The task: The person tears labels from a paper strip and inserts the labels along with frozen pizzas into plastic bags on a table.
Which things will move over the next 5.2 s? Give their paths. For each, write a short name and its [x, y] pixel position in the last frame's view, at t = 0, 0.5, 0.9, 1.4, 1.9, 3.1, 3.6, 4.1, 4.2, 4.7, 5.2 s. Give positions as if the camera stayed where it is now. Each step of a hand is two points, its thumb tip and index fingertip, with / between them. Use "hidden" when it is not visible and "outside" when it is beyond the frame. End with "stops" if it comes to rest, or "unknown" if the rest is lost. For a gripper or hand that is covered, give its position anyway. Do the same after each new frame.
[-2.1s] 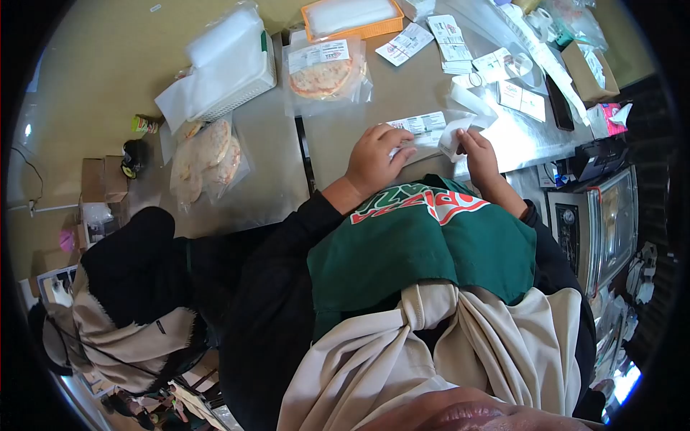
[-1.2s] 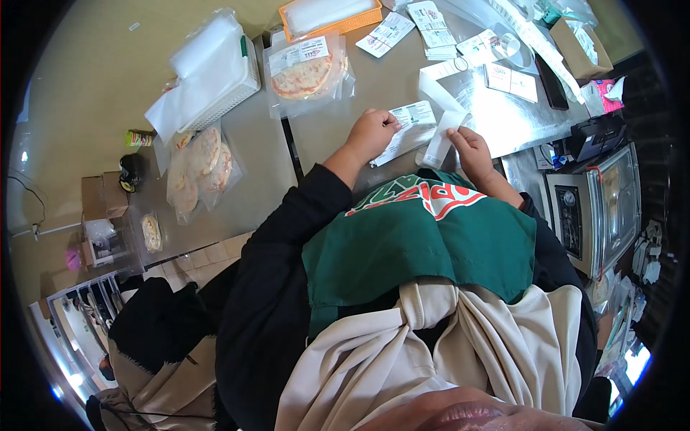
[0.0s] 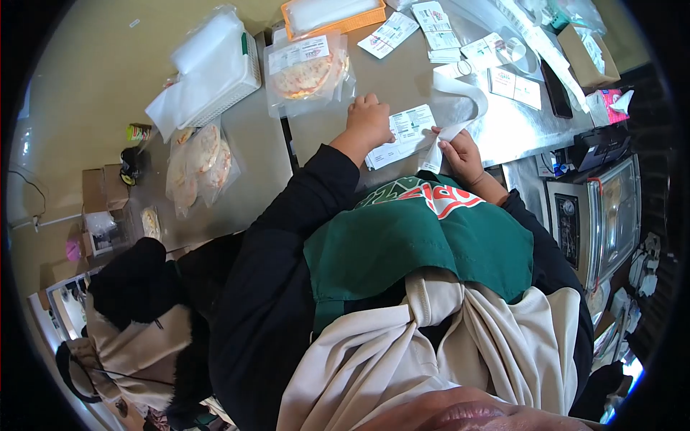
white sticker paper strip: [472, 112] [467, 107] [469, 108] [468, 110] [467, 114] [475, 109] [458, 123] [460, 125] [462, 125] [490, 113] [470, 107]
printed pizza label: [409, 122] [400, 114] [230, 168] [201, 175] [200, 146] [305, 39] stops
pizza in clear bag: [205, 149] [205, 149] [205, 149] [205, 149] [205, 147] [310, 61] [313, 53] stops
left hand: [388, 134]/[384, 115] [377, 112]/[376, 111] [221, 184]/[223, 183] [200, 182]/[203, 181] [188, 165]/[196, 159] [327, 89]/[326, 89] [425, 160]/[427, 146] [434, 172]/[434, 160] [434, 171]/[434, 161] [409, 133]/[405, 136] [413, 138]/[403, 142]
right hand: [443, 145]/[437, 134] [439, 146]/[432, 138] [436, 148]/[428, 138] [434, 147]/[428, 137] [434, 148]/[428, 137] [444, 144]/[438, 137] [450, 131]/[441, 139] [454, 136]/[449, 149] [453, 137]/[449, 150] [493, 126]/[491, 117] [446, 141]/[447, 134]

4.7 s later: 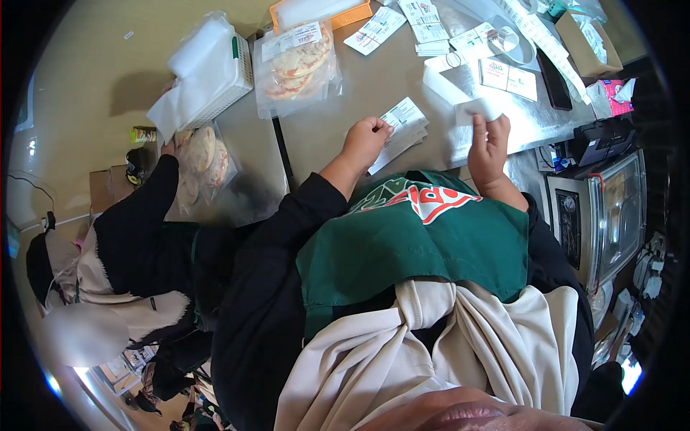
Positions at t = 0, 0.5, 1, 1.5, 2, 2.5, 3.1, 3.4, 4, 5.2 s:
white sticker paper strip: [470, 106] [455, 100] [459, 93] [443, 93] [428, 94] [426, 97] [423, 97] [426, 97] [424, 96] [435, 100]
printed pizza label: [397, 119] [397, 119] [397, 119] [386, 110] [226, 187] [210, 170] [216, 198] [215, 184] [251, 214] [271, 223]
pizza in clear bag: hidden hidden hidden hidden [215, 163] [215, 163] [215, 163] [217, 163] [251, 182] [254, 181]
left hand: [392, 129]/[389, 132] [398, 134]/[389, 138] [391, 137]/[375, 120] [374, 118]/[367, 117] [225, 193]/[230, 196] [199, 175]/[204, 174] [207, 201]/[210, 200] [208, 191]/[210, 190] [247, 223]/[249, 219] [261, 229]/[264, 226]
right hand: [474, 119]/[472, 109] [430, 136]/[431, 129] [432, 139]/[430, 131] [423, 144]/[419, 135] [421, 145]/[410, 131] [420, 146]/[409, 132] [421, 146]/[409, 129] [427, 145]/[417, 130] stops

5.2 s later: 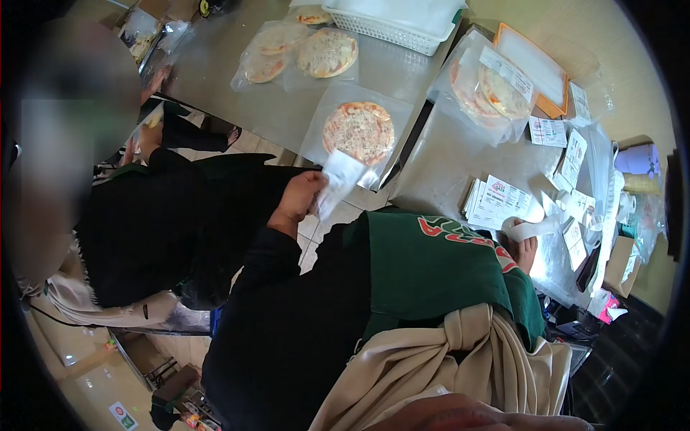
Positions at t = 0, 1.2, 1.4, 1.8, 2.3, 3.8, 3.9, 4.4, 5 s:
white sticker paper strip: [543, 224] [547, 229] [546, 231] [548, 229] [545, 237] [547, 237] [551, 236] [562, 238] [572, 239]
printed pizza label: [337, 182] [356, 134] [357, 133] [359, 124] [355, 124] [515, 72] [526, 80] [537, 96] [538, 153]
pizza in clear bag: [358, 133] [358, 133] [358, 133] [358, 133] [358, 133] [508, 82] [519, 89] [530, 105] [539, 156]
printed pizza label: hidden hidden hidden hidden hidden [515, 197] [515, 197] [532, 214] [563, 231]
left hand: [324, 180]/[328, 179] [353, 165]/[351, 168] [369, 184]/[365, 157] [357, 188]/[351, 170] [309, 144]/[305, 149] [479, 77]/[465, 66] [505, 123]/[501, 102] [551, 216]/[547, 197] [544, 252]/[550, 242]
right hand: [511, 240]/[517, 226] [510, 240]/[514, 227] [510, 240]/[515, 226] [511, 240]/[516, 226] [511, 241]/[517, 226] [513, 245]/[520, 237] [522, 243]/[527, 235] [562, 244]/[551, 242] [557, 243]/[550, 253]

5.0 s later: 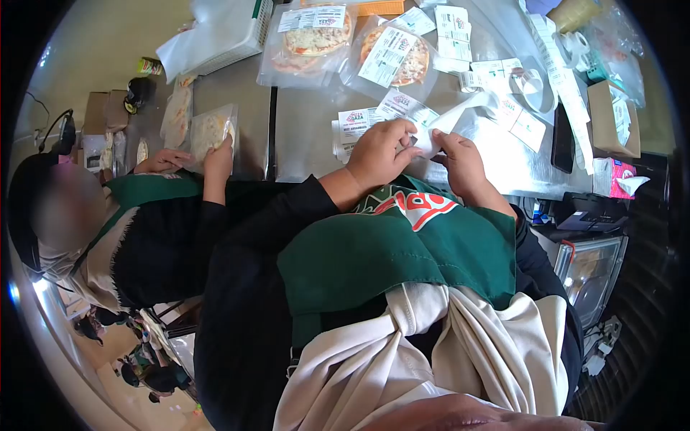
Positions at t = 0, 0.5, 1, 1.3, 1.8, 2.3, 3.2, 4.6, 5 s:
white sticker paper strip: [455, 112] [453, 119] [452, 121] [455, 125] [425, 117] [430, 119] [432, 121] [423, 125] [411, 132]
printed pizza label: [408, 110] [408, 110] [408, 110] [410, 115] [368, 133] [374, 130] [375, 126] [236, 128] [267, 151]
left hand: [416, 148]/[412, 133] [419, 160]/[418, 151] [356, 127]/[356, 127] [362, 140]/[360, 137] [326, 108]/[326, 109] [370, 147]/[364, 145] [352, 135]/[351, 126] [227, 144]/[231, 143] [252, 167]/[257, 163]
right hand: [438, 128]/[437, 144] [438, 135]/[436, 150] [435, 148]/[434, 142] [430, 158]/[428, 143] [398, 169]/[388, 159] [397, 166]/[393, 158] [410, 170]/[404, 159] [394, 163]/[395, 158] [390, 161]/[396, 160]

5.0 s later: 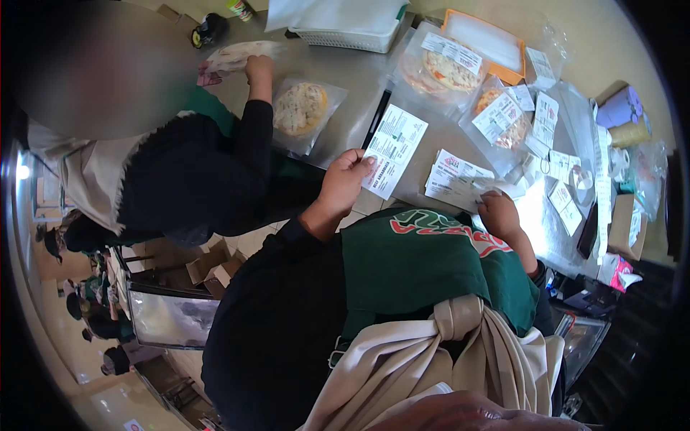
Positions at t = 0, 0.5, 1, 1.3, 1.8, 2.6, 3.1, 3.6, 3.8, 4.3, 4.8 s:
white sticker paper strip: [507, 190] [513, 189] [512, 191] [512, 190] [510, 184] [510, 186] [506, 185] [514, 191] [517, 192] [522, 195] [535, 195]
printed pizza label: [394, 151] [418, 182] [418, 184] [398, 189] [344, 183] [361, 145] [370, 111] [379, 109] [404, 110] [463, 116] [512, 125]
pizza in clear bag: hidden [385, 110] [385, 110] [385, 110] [385, 110] [385, 110] [386, 110] [387, 117] [394, 132] [515, 139] [509, 129]
left hand: [372, 159]/[377, 157] [395, 188]/[399, 189] [395, 190]/[398, 192] [379, 197]/[382, 197] [335, 198]/[338, 199] [347, 153]/[349, 155] [362, 123]/[369, 123] [356, 128]/[359, 117] [374, 124]/[390, 112] [526, 119]/[536, 116] [501, 179]/[506, 164]
right hand: [483, 206]/[483, 207] [483, 204]/[483, 207] [482, 204]/[483, 205] [483, 204]/[484, 204] [482, 202]/[483, 204] [481, 203]/[483, 207] [481, 206]/[482, 207] [480, 209]/[482, 209] [482, 211]/[482, 208] [483, 208]/[481, 203] [531, 198]/[520, 190]

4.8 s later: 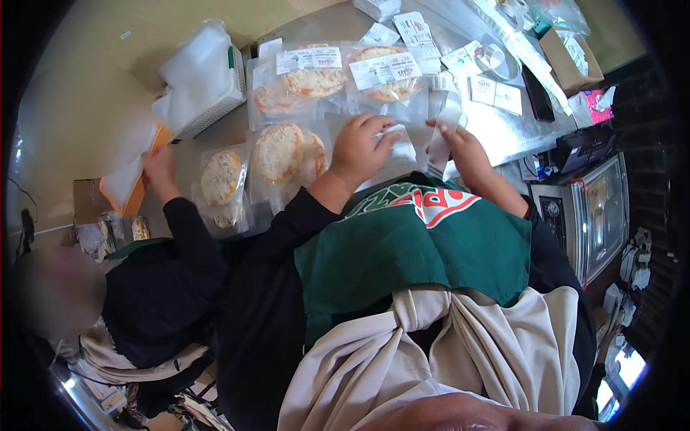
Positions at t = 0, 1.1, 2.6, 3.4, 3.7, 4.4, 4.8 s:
white sticker paper strip: [446, 121] [433, 129] [424, 133] [409, 126] [413, 124] [421, 133] [432, 128]
printed pizza label: [395, 141] [395, 141] [382, 138] [272, 217] [271, 179] [274, 154] [274, 154]
left hand: [396, 139]/[390, 122] [391, 158]/[386, 152] [362, 143]/[362, 135] [264, 222]/[268, 221] [260, 187]/[263, 193] [382, 161]/[378, 151] [416, 167]/[415, 156]
right hand: [443, 128]/[429, 127] [430, 137]/[431, 155] [404, 177]/[410, 173] [402, 170]/[409, 170] [403, 170]/[412, 170] [423, 128]/[415, 141] [427, 139]/[425, 156]

